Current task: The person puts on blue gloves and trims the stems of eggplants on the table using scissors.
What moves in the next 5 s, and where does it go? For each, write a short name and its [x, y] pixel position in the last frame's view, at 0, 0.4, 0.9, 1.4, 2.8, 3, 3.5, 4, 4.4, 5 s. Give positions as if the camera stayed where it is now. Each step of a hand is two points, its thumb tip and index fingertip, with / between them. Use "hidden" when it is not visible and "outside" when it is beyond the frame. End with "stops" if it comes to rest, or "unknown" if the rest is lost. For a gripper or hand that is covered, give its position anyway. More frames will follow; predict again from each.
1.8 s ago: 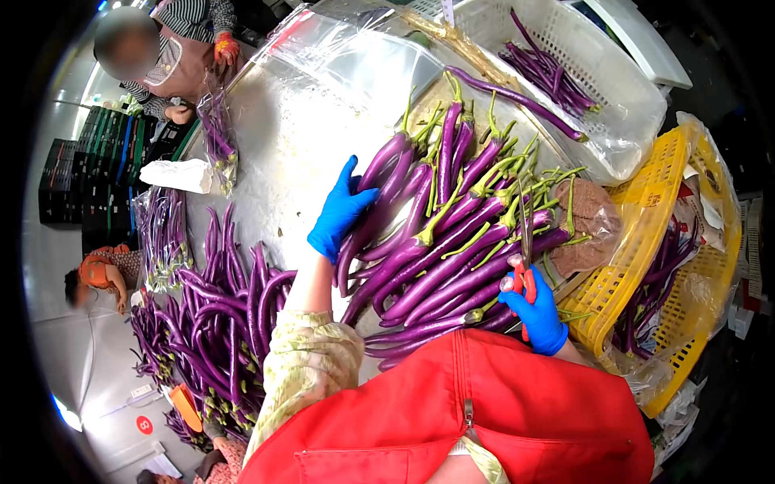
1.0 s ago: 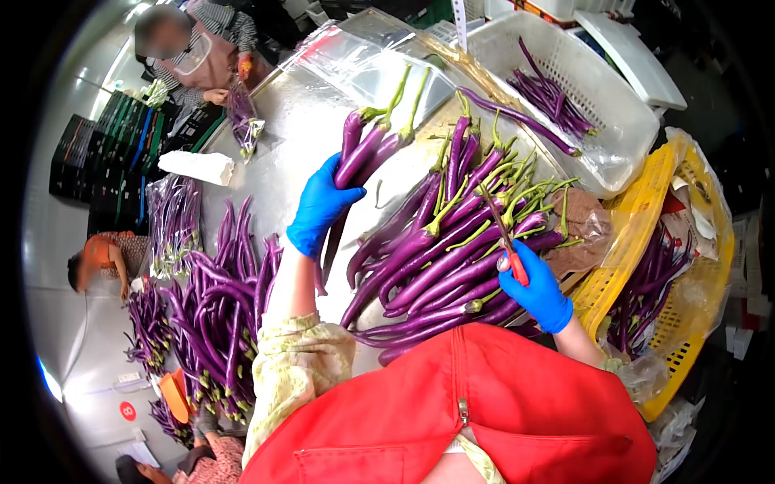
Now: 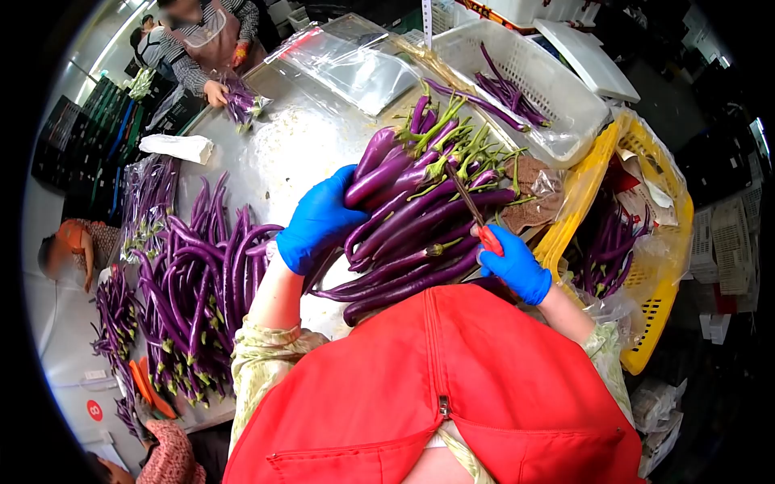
red-handled scissors: [477, 218] [475, 208] [467, 220] [457, 204] [467, 200] [494, 196] [490, 203] [489, 198] [484, 171] [519, 139]
bunch of long purple eggplants: [357, 194] [363, 194] [371, 198] [379, 204] [148, 307] [150, 305] hidden hidden hidden hidden
bunch of long purple eggplants: [423, 120] [423, 120] [423, 120] [423, 120] [423, 120] [423, 120] [416, 127] [408, 108] [311, 31] [274, 141]
left hand: [369, 217]/[366, 172] [370, 206]/[357, 165] [374, 210]/[361, 170] [389, 224]/[385, 184] [136, 337]/[143, 337] [152, 307]/[152, 304] [424, 124]/[405, 114] [428, 105]/[421, 94] [335, 10]/outside [293, 121]/[287, 91]
right hand: [482, 253]/[475, 233] [479, 243]/[474, 222] [465, 254]/[460, 228] [458, 235]/[451, 218] [457, 232]/[453, 212] [478, 224]/[476, 207] [476, 226]/[474, 212] [476, 222]/[474, 208] [466, 202]/[464, 182] [507, 170]/[516, 144]

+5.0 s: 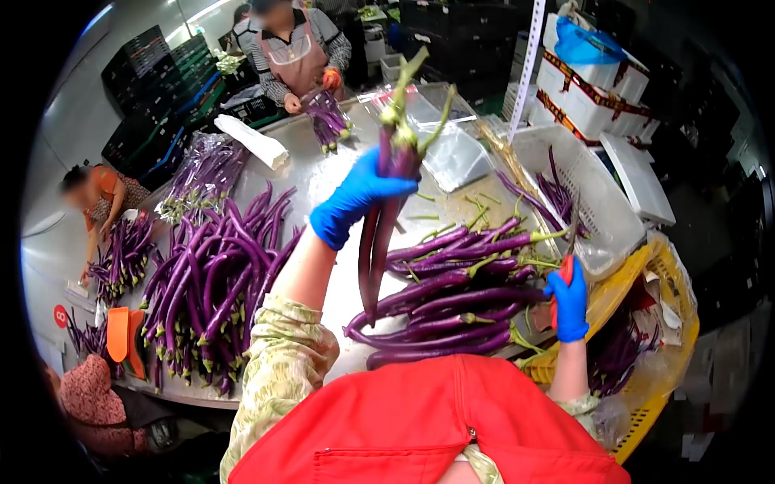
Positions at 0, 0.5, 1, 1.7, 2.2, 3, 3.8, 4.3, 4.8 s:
red-handled scissors: [569, 252] [534, 231] [530, 230] [540, 108] [550, 69] [530, 225] [497, 280] [481, 288] [488, 281]
bunch of long purple eggplants: [390, 194] [462, 252] [462, 257] [454, 182] [433, 159] [396, 216] [396, 276] [409, 295] [418, 304]
left hand: [415, 185]/[412, 154] [485, 262]/[484, 231] [486, 259]/[484, 243] [464, 199]/[457, 178] [461, 154]/[468, 138] [415, 207]/[427, 182] [409, 278]/[422, 260] [424, 299]/[442, 273] [439, 315]/[455, 296]
right hand: [553, 276]/[565, 254] [509, 245]/[511, 237] [508, 247]/[512, 229] [507, 131]/[510, 97] [530, 103]/[523, 75] [518, 258]/[518, 224] [495, 310]/[489, 293] [484, 318]/[474, 301] [493, 308]/[481, 289]

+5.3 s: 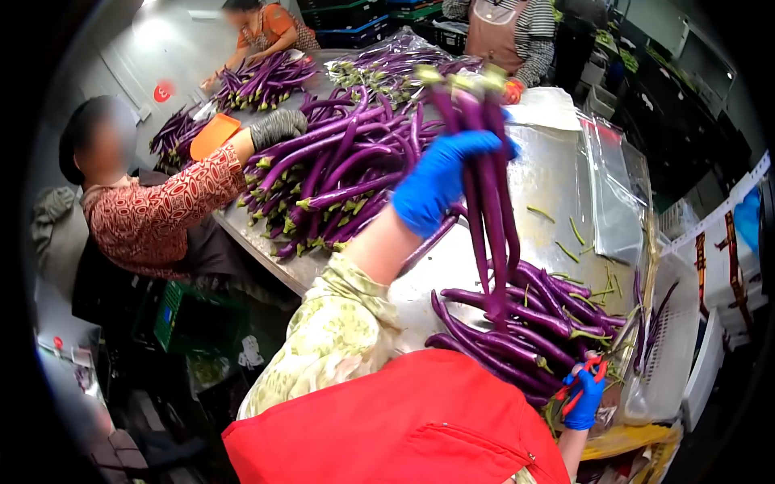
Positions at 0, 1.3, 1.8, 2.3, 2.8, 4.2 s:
red-handled scissors: [602, 361] [618, 409] [588, 420] [583, 415] [603, 417] [581, 423]
bunch of long purple eggplants: hidden [572, 353] [533, 336] [512, 346] [512, 346] [511, 329]
left hand: [497, 137]/[505, 123] [582, 331]/[599, 313] [552, 353]/[572, 341] [583, 299]/[581, 297] [621, 266]/[617, 263] [563, 366]/[570, 357]
right hand: [581, 370]/[589, 354] [600, 405]/[609, 395] [571, 416]/[577, 408] [566, 412]/[572, 405] [587, 421]/[594, 401] [567, 420]/[573, 410]

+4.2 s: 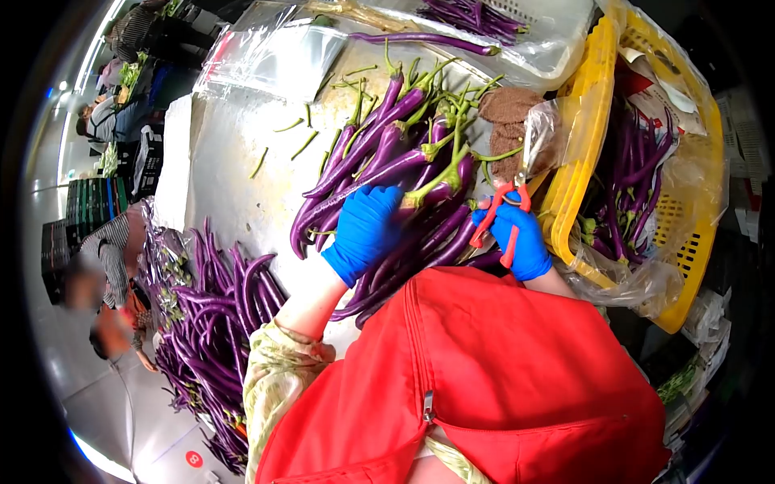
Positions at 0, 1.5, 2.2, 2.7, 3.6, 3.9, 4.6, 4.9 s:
red-handled scissors: [519, 181] [442, 219] [475, 227] [475, 243] [439, 231] [451, 234] [405, 233] [401, 240]
bunch of long purple eggplants: [385, 220] [331, 239] [373, 240] [369, 224] [379, 227] [391, 222] [213, 252] [179, 364]
left hand: [407, 214]/[398, 202] [325, 276]/[299, 230] [370, 278]/[354, 230] [367, 244]/[345, 208] [373, 239]/[354, 206] [375, 238]/[364, 216] [164, 302]/[157, 299] [174, 409]/[179, 400]
right hand: [501, 209]/[495, 186] [464, 266]/[448, 235] [498, 261]/[489, 234] [495, 285]/[486, 264] [463, 266]/[464, 253] [452, 255]/[459, 256] [414, 277]/[402, 249] [412, 282]/[404, 252]

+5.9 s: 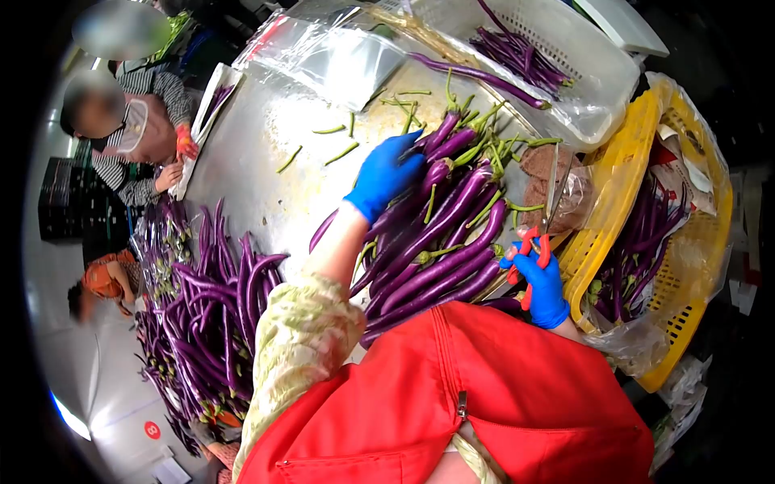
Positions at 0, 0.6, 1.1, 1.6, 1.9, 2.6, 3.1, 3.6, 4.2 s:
red-handled scissors: [545, 226] [546, 221] [546, 218] [546, 218] [547, 220] [512, 247] [456, 258] [503, 260] [473, 269]
bunch of long purple eggplants: [394, 184] [376, 187] [400, 171] [333, 154] [415, 162] [316, 139] [327, 211] [333, 235] [362, 241]
left hand: [424, 159]/[419, 137] [372, 187]/[363, 170] [413, 173]/[407, 160] [358, 154]/[354, 137] [451, 172]/[456, 159] [300, 187]/[314, 139] [311, 309]/[320, 265] [312, 338]/[340, 286] [337, 335]/[378, 277]
right hand: [519, 255]/[520, 234] [523, 245]/[521, 229] [525, 241]/[522, 229] [524, 242]/[521, 230] [529, 242]/[522, 227] [486, 284]/[487, 248] [463, 307]/[457, 263] [506, 315]/[494, 282] [488, 313]/[474, 286]

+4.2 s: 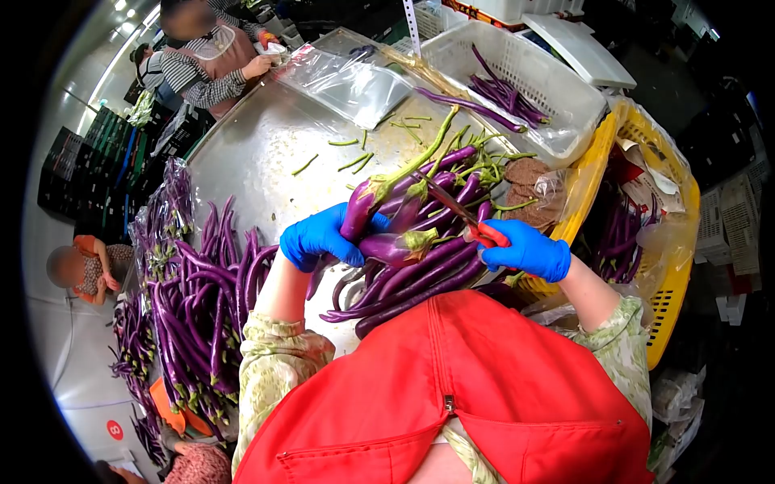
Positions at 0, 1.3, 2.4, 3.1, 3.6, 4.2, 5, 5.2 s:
red-handled scissors: [469, 219] [495, 177] [519, 201] [526, 223] [521, 222] [502, 200] [447, 188] [441, 172]
bunch of long purple eggplants: [367, 232] [174, 239] hidden hidden hidden hidden hidden hidden
bunch of long purple eggplants: hidden hidden [406, 178] [438, 168] [384, 199] [422, 190] [367, 184] [382, 196]
left hand: [353, 269]/[391, 226] [157, 226]/[157, 208] [312, 218]/[302, 195] [447, 165]/[444, 167] [396, 203]/[391, 198] [436, 193]/[431, 190] [387, 185]/[386, 170] [400, 202]/[393, 186]
right hand: [483, 253]/[469, 239] [484, 215]/[479, 199] [500, 230]/[497, 215] [509, 239]/[507, 229] [505, 240]/[503, 232] [487, 214]/[479, 208] [446, 220]/[448, 193] [439, 202]/[443, 176]

